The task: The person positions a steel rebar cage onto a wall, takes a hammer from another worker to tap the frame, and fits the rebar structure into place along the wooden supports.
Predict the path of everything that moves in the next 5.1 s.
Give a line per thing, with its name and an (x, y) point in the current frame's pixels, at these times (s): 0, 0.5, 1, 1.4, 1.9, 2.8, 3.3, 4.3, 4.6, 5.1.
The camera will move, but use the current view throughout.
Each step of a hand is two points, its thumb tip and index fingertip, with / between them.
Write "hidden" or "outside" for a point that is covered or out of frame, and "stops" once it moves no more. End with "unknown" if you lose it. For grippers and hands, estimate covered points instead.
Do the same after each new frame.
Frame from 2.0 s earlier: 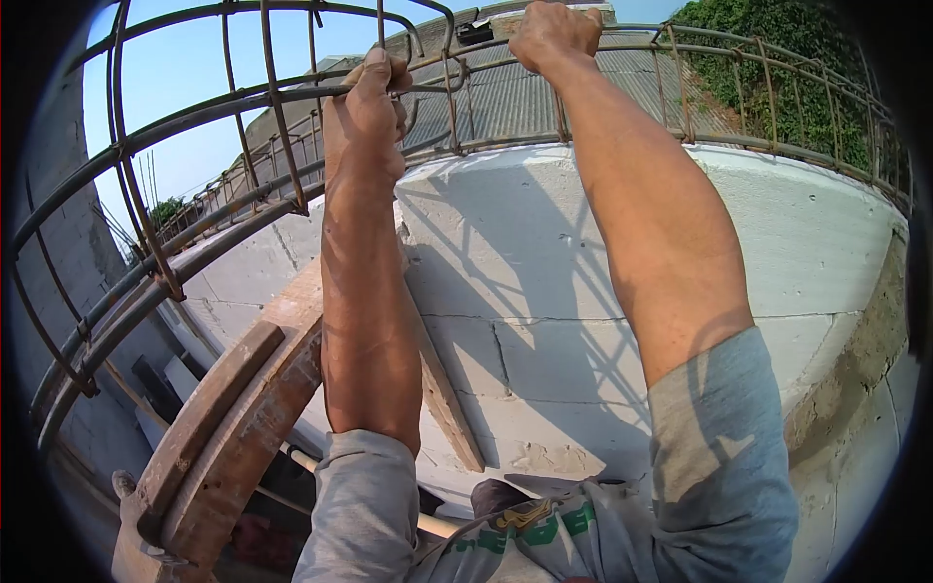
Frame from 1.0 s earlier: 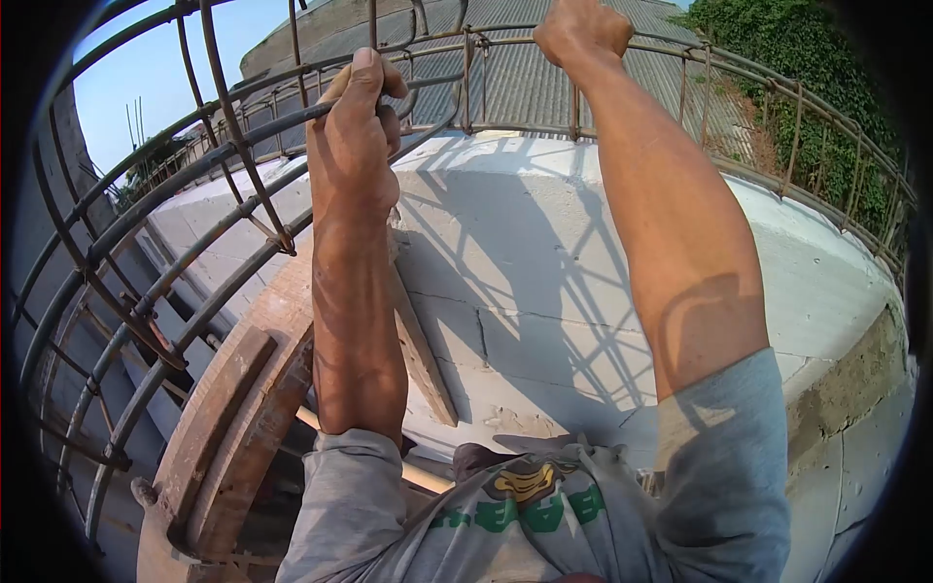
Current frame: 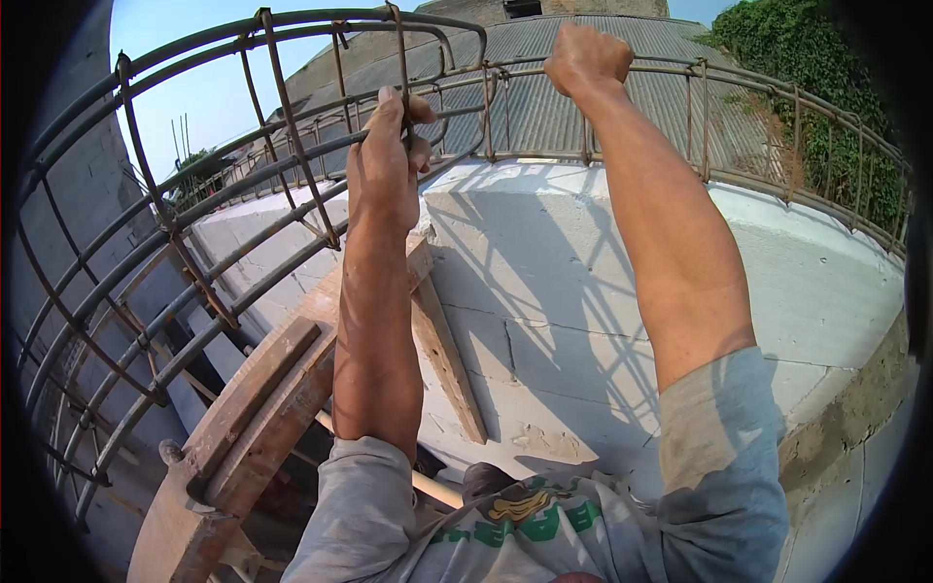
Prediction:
large steel rebar cage with hooked ends: (204, 226) (209, 217) (198, 235) (188, 250) (177, 245) (205, 251) (187, 252) (103, 411) (129, 328) (128, 311)
claw hammer with wooden handle: (236, 405) (236, 405) (236, 405) (236, 405) (236, 405) (236, 405) (236, 405) (236, 405) (232, 462) outside
left hand: (382, 102)/(422, 117) (392, 101)/(425, 113) (383, 96)/(428, 123) (386, 95)/(426, 122) (383, 91)/(427, 121) (397, 141)/(442, 162) (387, 108)/(427, 141) (377, 107)/(419, 136) (395, 108)/(430, 133) (400, 108)/(429, 131)
right hand: (566, 58)/(565, 56) (561, 56)/(564, 42) (569, 62)/(578, 32) (550, 93)/(604, 76) (569, 87)/(575, 106) (583, 88)/(590, 109) (574, 71)/(580, 98) (255, 476)/(216, 421) (257, 456)/(232, 423) (509, 35)/(526, 39)

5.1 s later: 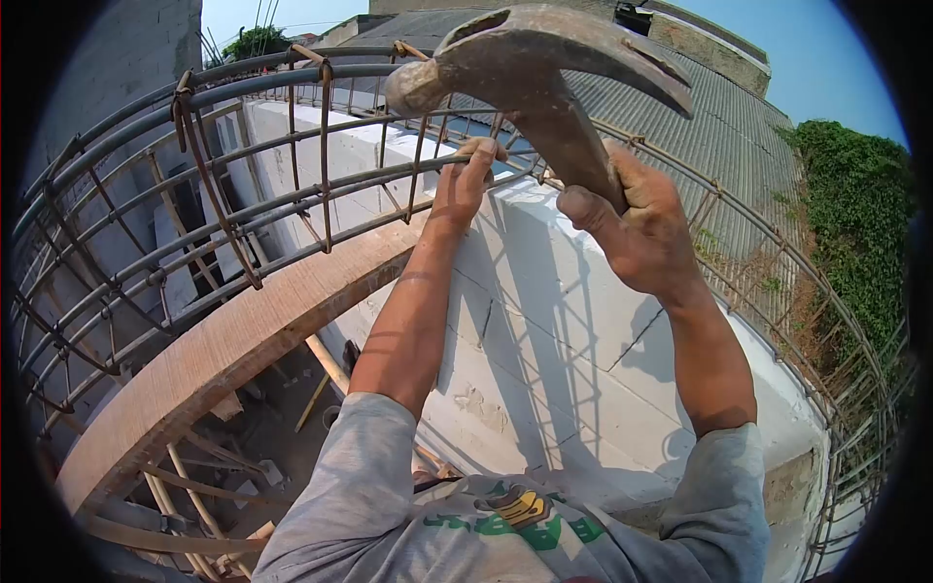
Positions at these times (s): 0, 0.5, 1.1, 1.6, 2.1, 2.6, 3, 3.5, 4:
large steel rebar cage with hooked ends: (226, 197) (231, 205) (242, 195) (251, 188) (260, 185) (264, 187) (271, 185) (264, 187) (260, 185)
claw hammer with wooden handle: (554, 117) (604, 39) (611, 53) (646, 19) (670, 18) outside outside outside (580, 51)
right hand: (557, 216)/(573, 192) (590, 32)/(595, 44) (604, 52)/(619, 64) (619, 29)/(630, 32) (656, 17)/(661, 17) outside/(669, 7) (658, 1)/(673, 9) (649, 32)/(659, 36) (610, 97)/(612, 100)

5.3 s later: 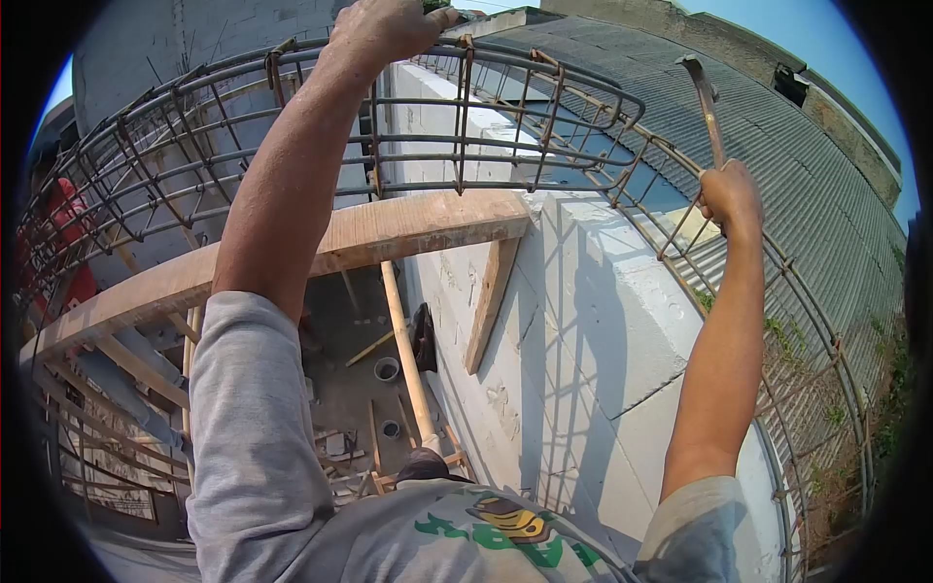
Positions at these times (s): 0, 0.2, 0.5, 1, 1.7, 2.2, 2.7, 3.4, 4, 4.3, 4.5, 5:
large steel rebar cage with hooked ends: (292, 124) (267, 145) (266, 144) (279, 142) (120, 196) (120, 196) (120, 196) (120, 196) (261, 137) (272, 120) (273, 118) (278, 131)
claw hammer with wooden handle: (713, 131) (710, 127) (710, 127) (719, 130) hidden hidden hidden (691, 142) (692, 142) (691, 161) (690, 181) (690, 145)
left hand: (430, 22)/(418, 11) (434, 31)/(420, 21) (441, 36)/(426, 19) (446, 31)/(434, 17) (380, 294)/(383, 283) (223, 500)/(225, 500) (383, 506)/(379, 504) (378, 322)/(359, 300) (397, 84)/(348, 75) (395, 112)/(369, 96) (399, 112)/(370, 112) (394, 125)/(364, 113)
right hand: (713, 185)/(712, 193) (707, 173)/(714, 185) (705, 169)/(720, 169) (716, 174)/(737, 164) (697, 175)/(723, 173) (675, 170)/(718, 181) (673, 174)/(708, 173) (688, 196)/(700, 192) (686, 198)/(694, 197) (691, 191)/(706, 184) (691, 189)/(712, 178) (689, 198)/(697, 193)

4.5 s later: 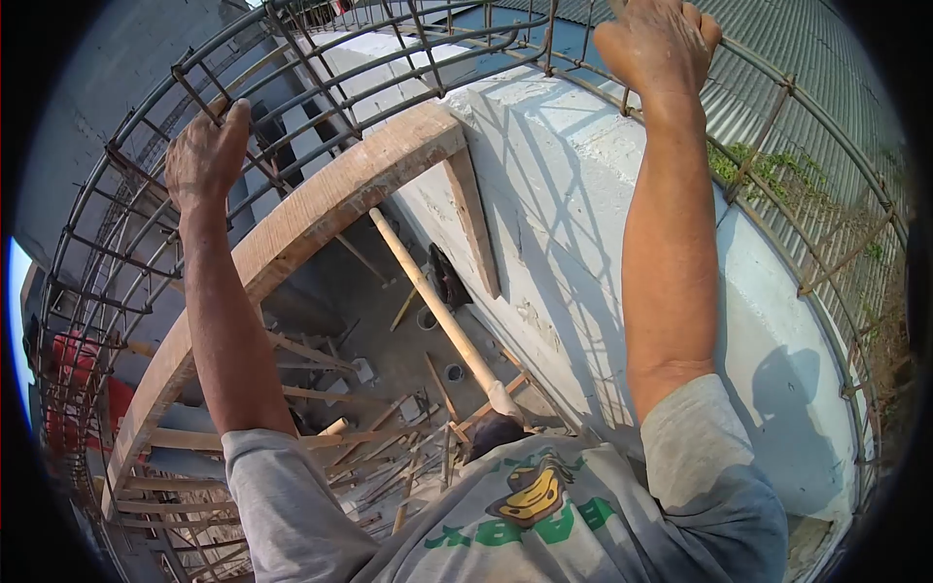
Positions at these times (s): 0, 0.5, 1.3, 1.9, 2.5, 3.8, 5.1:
large steel rebar cage with hooked ends: (182, 168) (190, 176) (193, 172) (200, 169) (228, 159) (228, 148) (224, 133)
claw hammer with wooden handle: (620, 7) outside outside outside outside (469, 1) (481, 37)
left hand: (244, 105)/(230, 119) (251, 118)/(230, 121) (234, 117)/(229, 146) (240, 115)/(232, 145) (249, 104)/(235, 144) (250, 107)/(220, 120) (250, 115)/(213, 116)
right hand: (625, 16)/outside (625, 26)/(635, 18) (627, 5)/(650, 8) (525, 29)/(536, 21) outside/(525, 3) (515, 18)/(529, 15) (490, 84)/(518, 86)

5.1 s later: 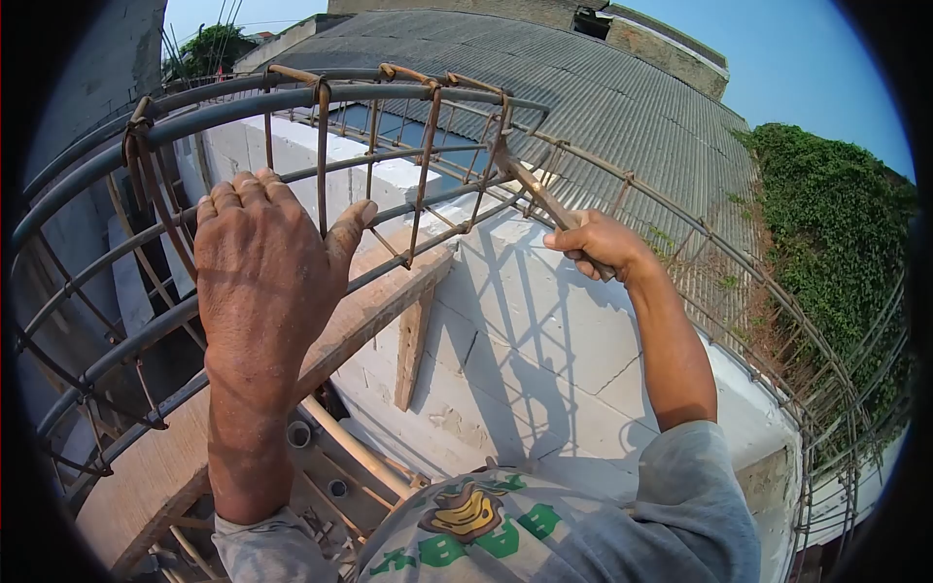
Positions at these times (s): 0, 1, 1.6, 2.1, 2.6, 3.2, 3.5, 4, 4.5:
large steel rebar cage with hooked ends: (241, 211) (543, 165) (539, 185) (516, 172) (328, 181) (294, 206) (246, 233) (193, 327) (282, 259)
claw hammer with wooden handle: (542, 197) (857, 380) (879, 429) (845, 468) hidden hidden hidden hidden hidden
left hand: (360, 213)/(265, 182) (511, 189)/(416, 148) (487, 201)/(385, 197) (444, 196)/(335, 225) (354, 204)/(263, 171) (372, 228)/(265, 184) (370, 226)/(268, 203) (474, 364)/(449, 339) (478, 230)/(417, 235)
right hand: (547, 238)/(567, 243) (847, 370)/(845, 368) unknown

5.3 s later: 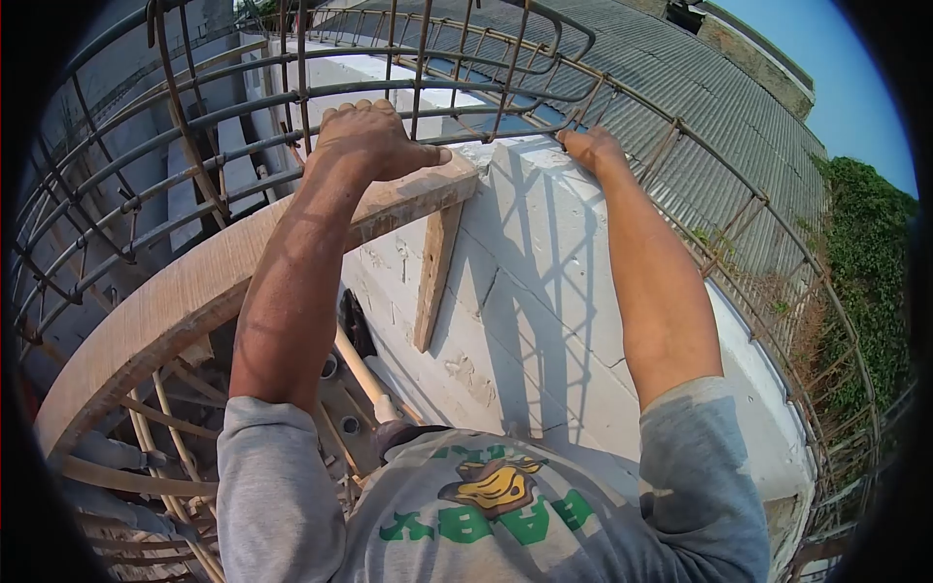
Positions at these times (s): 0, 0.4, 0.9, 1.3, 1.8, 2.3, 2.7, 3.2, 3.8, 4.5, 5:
large steel rebar cage with hooked ends: (226, 124) (240, 110) (220, 124) (224, 129) (228, 130) (237, 131) (242, 126) (242, 119) (242, 127) (273, 107) (279, 115)
long narrow rusty rebar cage: (722, 219) (722, 219) (735, 234) (732, 235) (733, 234) (730, 227) (731, 224) (730, 227) (724, 209) (725, 182) (725, 182)
left hand: (441, 160)/(381, 133) (412, 157)/(379, 129) (411, 158)/(383, 132) (415, 160)/(391, 151) (417, 159)/(391, 157) (415, 175)/(387, 177) (418, 172)/(384, 174) (395, 157)/(365, 160) (397, 153)/(366, 151) (395, 158)/(369, 161) (403, 156)/(366, 158)
right hand: (560, 131)/(585, 139) (576, 131)/(598, 139) (645, 139)/(650, 155) (667, 123)/(660, 143) (670, 124)/(666, 142) (665, 123)/(660, 140) (670, 123)/(664, 140) (667, 126)/(662, 143) (683, 105)/(682, 125) (596, 112)/(634, 108) (430, 123)/(449, 99)

